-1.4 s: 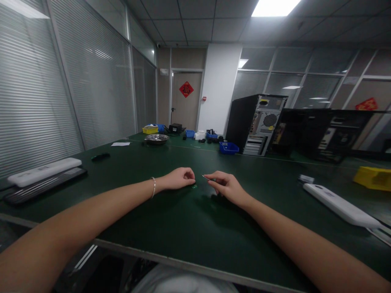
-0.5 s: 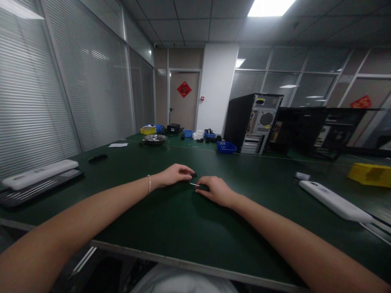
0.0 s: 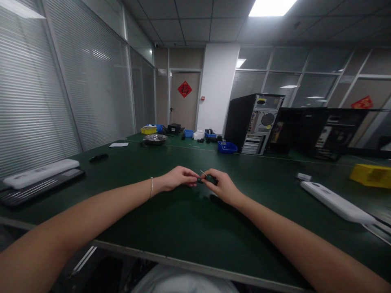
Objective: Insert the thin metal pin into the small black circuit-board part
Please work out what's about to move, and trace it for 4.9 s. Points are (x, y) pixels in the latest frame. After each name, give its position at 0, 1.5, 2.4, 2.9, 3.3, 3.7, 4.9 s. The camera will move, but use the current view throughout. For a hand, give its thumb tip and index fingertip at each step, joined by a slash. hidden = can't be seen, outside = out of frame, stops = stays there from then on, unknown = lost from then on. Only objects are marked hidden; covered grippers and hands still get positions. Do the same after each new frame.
small black plastic housing: (199, 179) (198, 174) (149, 150) (153, 149) (195, 169) (197, 172) (197, 174)
left hand: (197, 181)/(201, 178) (201, 181)/(203, 174) (148, 146)/(151, 145) (152, 145)/(157, 146) (197, 171)/(202, 168) (198, 174)/(201, 171) (197, 176)/(201, 172)
right hand: (204, 182)/(201, 180) (202, 181)/(201, 177) (206, 179)/(203, 175) (206, 179)/(203, 175) (208, 179)/(205, 171) (209, 179)/(204, 173) (206, 183)/(201, 178)

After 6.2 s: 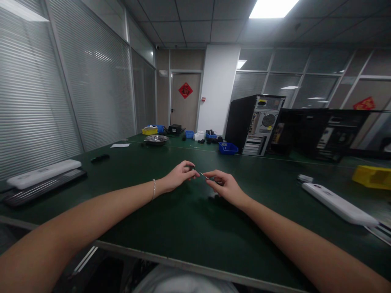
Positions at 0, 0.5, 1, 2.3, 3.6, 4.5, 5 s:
small black plastic housing: (192, 168) (199, 174) (199, 177) (194, 188) (197, 177) (198, 177) (194, 164)
left hand: (196, 172)/(197, 166) (200, 178)/(205, 173) (199, 179)/(205, 176) (200, 187)/(202, 191) (198, 188)/(201, 174) (202, 188)/(201, 175) (195, 166)/(199, 163)
right hand: (208, 182)/(203, 177) (208, 182)/(203, 177) (208, 184)/(203, 180) (208, 183)/(204, 178) (206, 180)/(204, 169) (205, 185)/(200, 171) (207, 181)/(202, 165)

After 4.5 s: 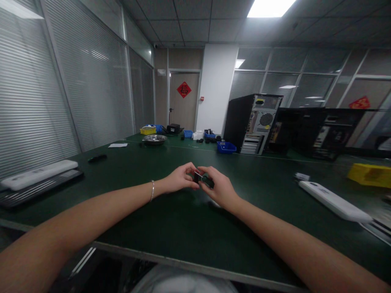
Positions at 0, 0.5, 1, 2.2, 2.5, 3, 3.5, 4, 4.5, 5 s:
small black plastic housing: (195, 177) (191, 163) (146, 147) (195, 175) (195, 175) (195, 175) (195, 174) (195, 171) (193, 167) (198, 173)
tiny green circuit board: (198, 178) hidden hidden (196, 176) (196, 177) (196, 177) (196, 176) (195, 173) stops
left hand: (199, 187)/(199, 174) (192, 165)/(196, 162) (148, 146)/(151, 145) (196, 178)/(200, 175) (196, 177)/(200, 175) (196, 178)/(200, 175) (197, 176)/(200, 173) (194, 174)/(198, 170) (195, 175)/(197, 170) (196, 175)/(202, 171)
right hand: (202, 184)/(198, 170) (204, 180)/(199, 164) (207, 181)/(202, 168) (204, 183)/(200, 178) (204, 183)/(199, 178) (204, 183)/(199, 179) (204, 183)/(199, 178) (204, 181)/(200, 176) (202, 185)/(196, 178) (202, 186)/(195, 178)

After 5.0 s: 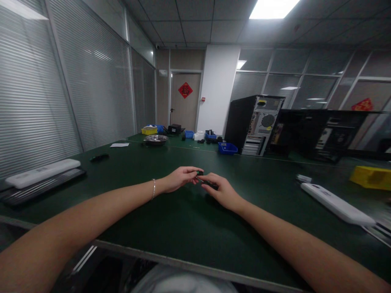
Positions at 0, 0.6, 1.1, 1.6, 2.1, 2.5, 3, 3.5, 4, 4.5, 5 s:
small black-handled screwdriver: (208, 183) (212, 181) (211, 182) (211, 182) (213, 177) (213, 178) (211, 191) (217, 180) (214, 180) (212, 181) (211, 181)
small black plastic housing: (200, 173) (196, 173) (196, 173) (197, 175) (195, 190) (196, 191) (197, 191) (198, 181) (201, 183) (201, 182) (200, 174)
tiny green circuit board: (197, 172) (197, 174) hidden hidden hidden hidden (206, 198) (206, 182) (203, 182) (203, 182) hidden
left hand: (198, 175)/(204, 172) (199, 178)/(202, 174) (199, 177)/(201, 175) (199, 176)/(202, 175) (200, 187)/(203, 194) (204, 197)/(212, 199) (199, 205)/(200, 192) (200, 191)/(204, 177) (203, 194)/(205, 179) (203, 194)/(204, 179) (204, 180)/(207, 175)
right hand: (204, 186)/(197, 179) (207, 183)/(200, 174) (206, 184)/(199, 174) (206, 184)/(199, 175) (209, 180)/(203, 173) (208, 180)/(202, 172) (209, 204)/(203, 196) (208, 189)/(206, 182) (205, 187)/(204, 179) (204, 188)/(203, 182) (203, 185)/(200, 177)

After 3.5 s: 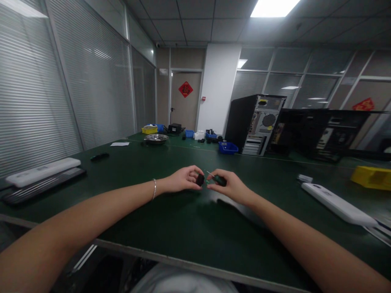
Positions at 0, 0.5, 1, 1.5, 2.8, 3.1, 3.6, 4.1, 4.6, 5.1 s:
small black plastic housing: (200, 180) (202, 182) (203, 181) (202, 173) (198, 173) (199, 174) (200, 174) (200, 175) (197, 169) (196, 168)
left hand: (202, 190)/(205, 177) (204, 193)/(206, 178) (205, 194)/(205, 178) (205, 179)/(208, 175) (199, 177)/(203, 174) (199, 178)/(204, 175) (200, 178)/(204, 173) (200, 178)/(204, 173) (200, 174)/(203, 169) (198, 173)/(198, 164)
right hand: (209, 188)/(208, 182) (207, 186)/(206, 179) (205, 187)/(205, 181) (205, 185)/(202, 176) (209, 183)/(203, 176) (209, 183)/(203, 177) (208, 182)/(202, 174) (208, 182)/(202, 175) (208, 181)/(204, 171) (208, 181)/(204, 171)

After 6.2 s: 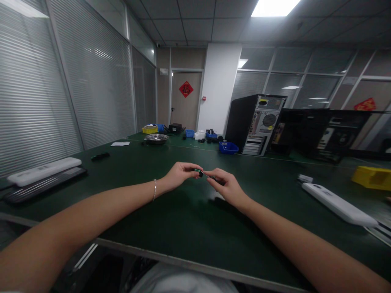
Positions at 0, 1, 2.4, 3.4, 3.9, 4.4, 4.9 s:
small black-handled screwdriver: (214, 178) (214, 178) (215, 178) (214, 180) (209, 183) (209, 186) (212, 180)
small black plastic housing: (200, 173) (199, 192) (200, 180) (202, 179) (198, 172) (144, 146) (182, 159)
tiny green circuit board: hidden (204, 199) (205, 179) (204, 180) hidden hidden hidden
left hand: (201, 176)/(204, 170) (204, 195)/(210, 198) (200, 191)/(206, 178) (203, 189)/(206, 177) (201, 176)/(204, 174) (144, 144)/(147, 145) (185, 160)/(186, 159)
right hand: (209, 180)/(203, 173) (210, 179)/(204, 173) (205, 184)/(206, 178) (205, 185)/(206, 179) (203, 188)/(201, 178) (204, 189)/(200, 181) (208, 182)/(204, 177)

